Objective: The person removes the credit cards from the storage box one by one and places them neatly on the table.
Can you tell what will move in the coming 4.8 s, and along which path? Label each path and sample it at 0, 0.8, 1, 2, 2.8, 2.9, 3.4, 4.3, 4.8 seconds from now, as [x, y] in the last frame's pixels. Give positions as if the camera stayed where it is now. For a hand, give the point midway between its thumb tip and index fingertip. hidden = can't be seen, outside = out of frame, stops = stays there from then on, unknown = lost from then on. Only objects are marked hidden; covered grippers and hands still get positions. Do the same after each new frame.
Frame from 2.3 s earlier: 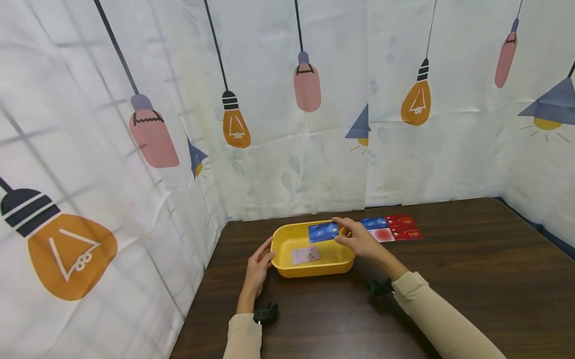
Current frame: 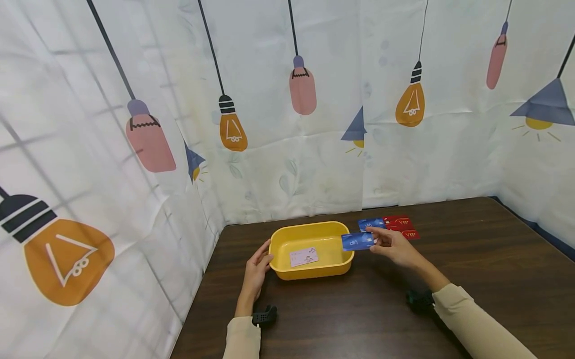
blue VIP card: [358, 241] [372, 243] [374, 244] [383, 251] stops
right hand: [361, 241] [374, 243] [376, 243] [384, 248] [385, 252] [385, 252] [385, 253] [384, 253] [378, 246]

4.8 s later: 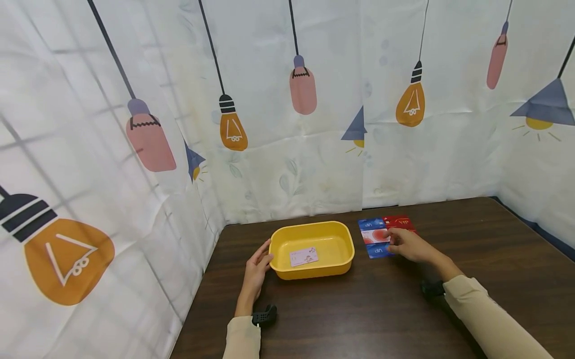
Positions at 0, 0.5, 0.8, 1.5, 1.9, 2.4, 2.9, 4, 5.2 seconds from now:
right hand: [378, 246] [349, 234] [332, 234] [304, 242] [299, 246] [302, 252] [303, 258] [303, 258] [299, 249]

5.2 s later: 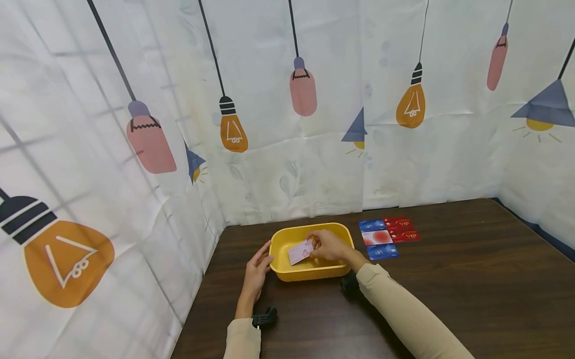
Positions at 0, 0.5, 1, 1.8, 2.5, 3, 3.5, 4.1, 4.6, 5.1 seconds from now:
pale pink card: [301, 251] [300, 248] [299, 243] [307, 239] [322, 240] [335, 240] [348, 240] [367, 236] [382, 233] [394, 236]
right hand: [299, 251] [298, 247] [298, 241] [307, 238] [323, 237] [337, 239] [351, 239] [372, 235] [387, 232] [400, 235]

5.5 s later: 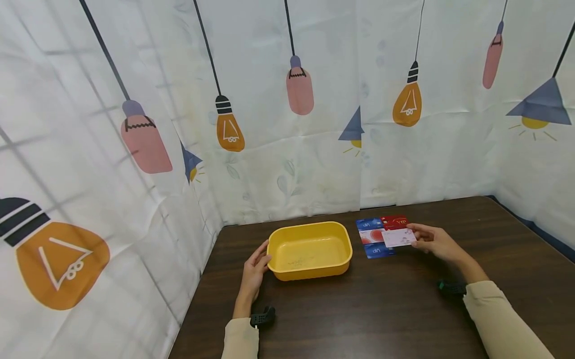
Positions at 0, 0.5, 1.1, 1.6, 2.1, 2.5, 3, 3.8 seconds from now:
pale pink card: [399, 237] [406, 241] [410, 244] stops
right hand: [404, 236] [412, 239] [415, 242] [414, 245] stops

